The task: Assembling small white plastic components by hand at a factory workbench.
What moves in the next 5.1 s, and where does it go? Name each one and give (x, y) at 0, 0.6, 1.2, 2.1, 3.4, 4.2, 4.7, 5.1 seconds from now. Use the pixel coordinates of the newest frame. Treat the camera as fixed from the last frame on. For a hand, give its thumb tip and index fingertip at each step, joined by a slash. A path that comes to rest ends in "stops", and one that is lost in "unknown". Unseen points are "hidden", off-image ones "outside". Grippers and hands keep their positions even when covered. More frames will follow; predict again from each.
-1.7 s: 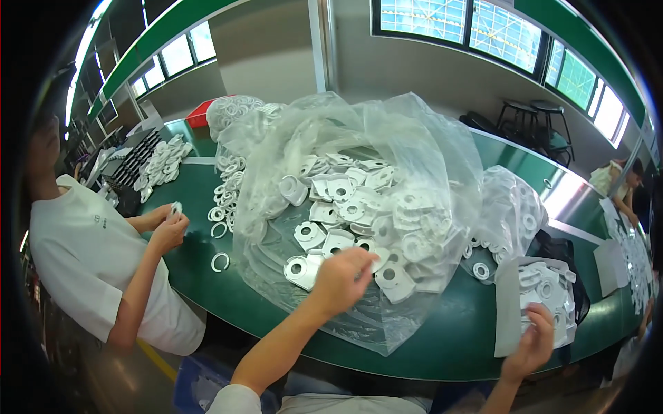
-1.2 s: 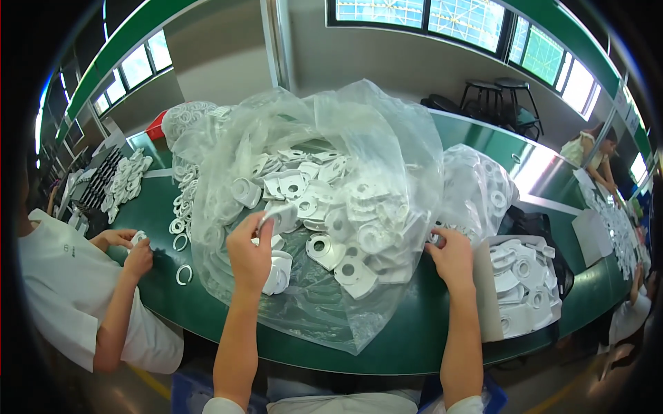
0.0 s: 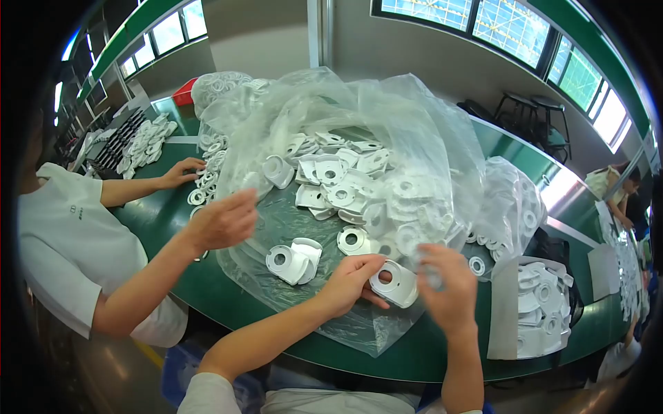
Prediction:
white plastic housing plate with round hole: (394, 284) (400, 274) (377, 293) (382, 278) (388, 277) (388, 288) (388, 292) (386, 286)
white plastic ring insert: (430, 272) (388, 267) (367, 291) (370, 271) (390, 267) hidden hidden hidden
thin white C-shaped ring: (200, 255) (200, 255) (201, 251) (374, 269) (387, 267) (387, 275) stops
left hand: (382, 261)/(393, 262) (389, 269)/(399, 261) (209, 259)/(204, 252) (367, 257)/(374, 250) (375, 259)/(380, 256) (385, 271)/(389, 263) (387, 275)/(388, 270) (387, 275)/(388, 264)
right hand: (433, 267)/(434, 255) (394, 280)/(395, 257) (375, 296)/(369, 281) (398, 268)/(378, 259) (390, 280)/(388, 265) (399, 266)/(388, 277) (394, 271)/(384, 281) (394, 269)/(385, 269)

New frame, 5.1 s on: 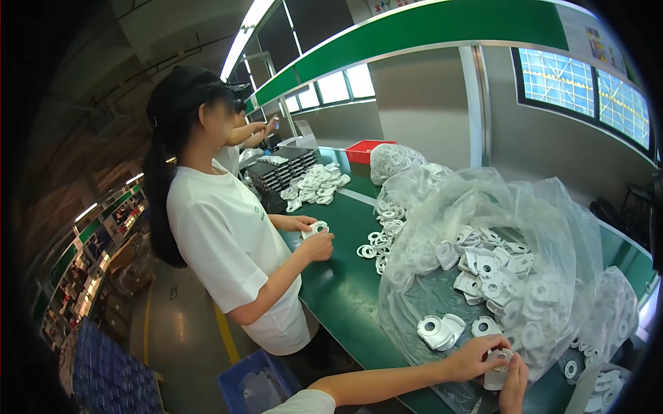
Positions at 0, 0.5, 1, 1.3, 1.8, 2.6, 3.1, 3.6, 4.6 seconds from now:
white plastic housing plate with round hole: (497, 369) (497, 372) (549, 385) hidden hidden hidden hidden hidden hidden
white plastic housing plate with round hole: (486, 328) (486, 328) (486, 328) (486, 328) (486, 328) (481, 324) (478, 322) (486, 308) (510, 347)
white plastic ring insert: hidden (499, 363) (546, 376) hidden hidden hidden hidden hidden hidden
thin white C-shaped ring: (500, 358) (499, 362) (551, 376) hidden hidden hidden hidden hidden hidden
left hand: (503, 360)/(507, 351) (499, 356)/(506, 348) (486, 346)/(495, 340) (486, 359)/(495, 356) (495, 376)/(506, 376) (487, 347)/(497, 339) (470, 338)/(473, 320) (472, 311)/(474, 305) (492, 334)/(497, 324)
right hand: (507, 358)/(500, 357) (499, 368)/(498, 358) (553, 390)/(564, 380) unknown

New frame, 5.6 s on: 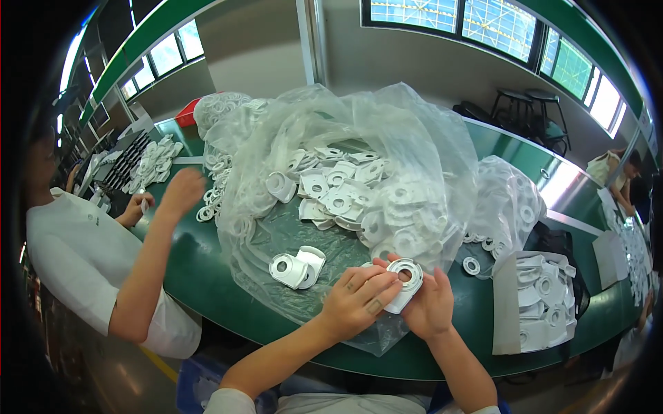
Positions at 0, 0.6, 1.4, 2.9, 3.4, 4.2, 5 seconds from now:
white plastic housing plate with round hole: (400, 284) (384, 298) (382, 301) (395, 284) (395, 284) (381, 298) (394, 284)
white plastic ring insert: (405, 274) (391, 283) (386, 288) (396, 274) (397, 274) (383, 289) (397, 275)
thin white C-shaped ring: hidden hidden (225, 266) (360, 249) (353, 234) (381, 281) (397, 272)
left hand: (387, 301)/(397, 282) (229, 260)/(228, 249) (219, 251)/(219, 251) (360, 245)/(358, 248) (349, 248)/(355, 238) (384, 276)/(389, 269) (380, 274)/(386, 264)
right hand: (423, 268)/(391, 257) (391, 283)/(384, 268) (389, 302)/(379, 268) (397, 295)/(391, 262) (397, 295)/(392, 262) (381, 310)/(375, 274) (393, 290)/(394, 253)

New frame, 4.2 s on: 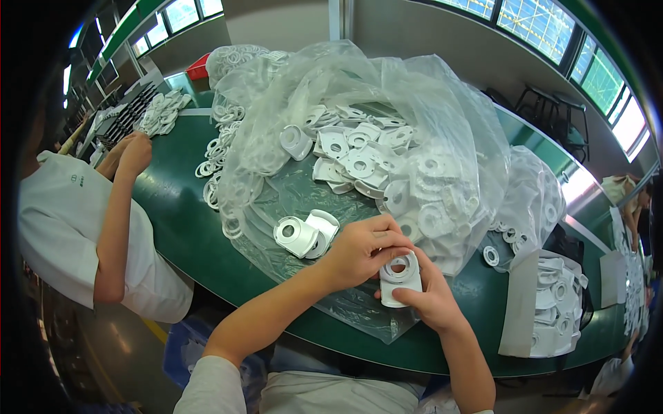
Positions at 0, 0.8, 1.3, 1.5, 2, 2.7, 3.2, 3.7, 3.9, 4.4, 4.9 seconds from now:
white plastic housing plate with round hole: (400, 278) (415, 264) (421, 266) (422, 267) (402, 276) (564, 313) hidden hidden hidden hidden hidden
white plastic housing plate with round hole: (295, 236) (295, 236) (295, 236) (295, 236) (295, 236) (295, 236) (295, 236) (300, 234) (291, 239) (355, 256) (400, 258)
white plastic ring insert: (399, 267) (416, 254) (421, 256) (423, 257) (401, 264) hidden hidden hidden hidden hidden hidden
thin white C-shaped ring: (399, 259) (416, 250) (422, 251) (425, 253) (403, 261) hidden hidden hidden hidden hidden hidden
white plastic ring insert: (491, 256) (491, 256) (491, 256) (491, 256) (491, 256) (491, 256) (491, 256) (491, 256) (491, 256) (496, 241) (392, 250)
left hand: (403, 253)/(410, 246) (399, 250)/(405, 240) (405, 250)/(408, 246) (406, 251)/(408, 245) (403, 260)/(403, 251) (398, 259)/(397, 259) (389, 294)/(390, 292) (287, 252)/(287, 235) (283, 256)/(282, 237) (341, 230)/(351, 216) (386, 254)/(398, 232)
right hand: (395, 291)/(391, 250) (410, 270)/(416, 230) (431, 255)/(413, 249) (433, 250)/(413, 247) (418, 253)/(394, 265) (555, 306)/(563, 295) (588, 295)/(584, 302) (601, 292)/(597, 281) (516, 260)/(516, 255) (493, 251)/(494, 243) (399, 264)/(404, 241)

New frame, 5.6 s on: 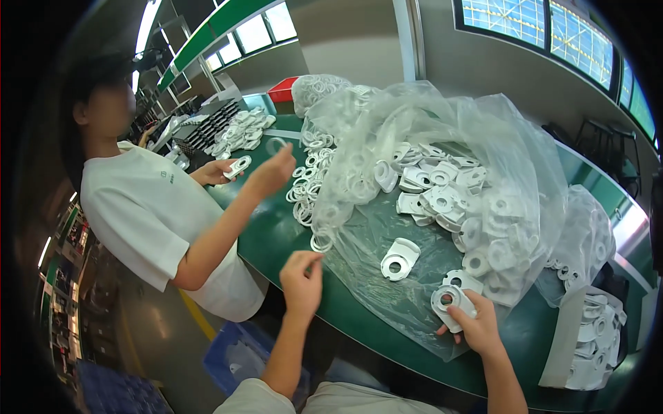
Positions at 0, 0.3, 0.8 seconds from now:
left hand: (324, 261)/(323, 254) (315, 239)/(312, 234) (304, 188)/(305, 185)

